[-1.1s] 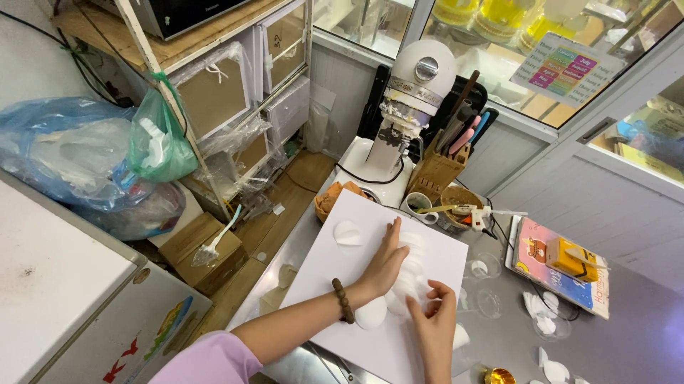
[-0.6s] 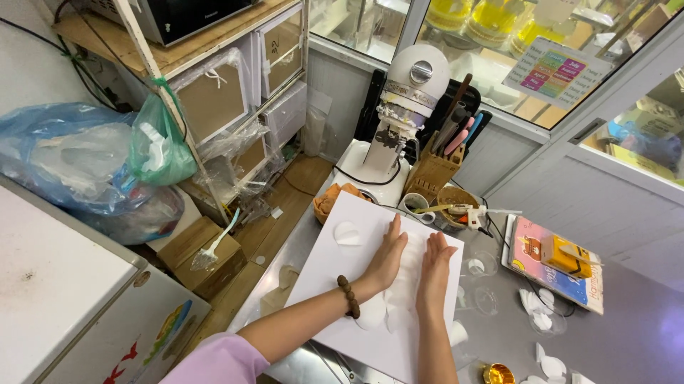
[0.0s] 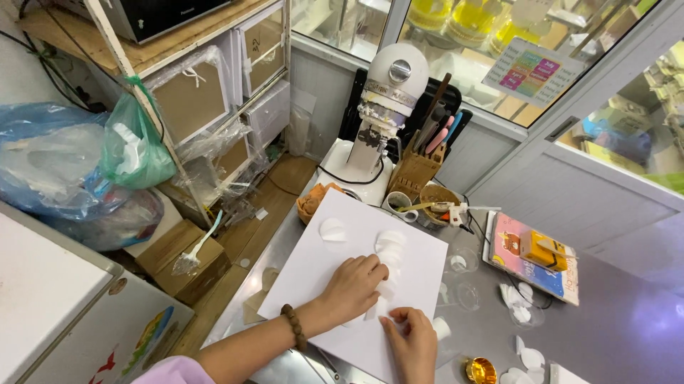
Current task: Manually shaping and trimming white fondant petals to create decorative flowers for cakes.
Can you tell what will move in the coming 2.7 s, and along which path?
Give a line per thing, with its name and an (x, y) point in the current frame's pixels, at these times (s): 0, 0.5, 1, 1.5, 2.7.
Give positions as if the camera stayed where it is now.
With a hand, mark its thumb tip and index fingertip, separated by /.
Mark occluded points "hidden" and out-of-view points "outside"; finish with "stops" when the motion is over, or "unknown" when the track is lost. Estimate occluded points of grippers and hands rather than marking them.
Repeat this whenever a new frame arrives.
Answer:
thin round white petal: (383, 309) (383, 293) (386, 290) (394, 292) (527, 364)
left hand: (376, 294)/(383, 281) (378, 275)/(376, 269) (382, 292)/(380, 280) (367, 334)/(361, 303) (529, 369)/(524, 363)
right hand: (382, 320)/(394, 315) (384, 302)/(396, 298) (382, 298)/(395, 290) (397, 289)/(407, 279) (527, 380)/(535, 378)

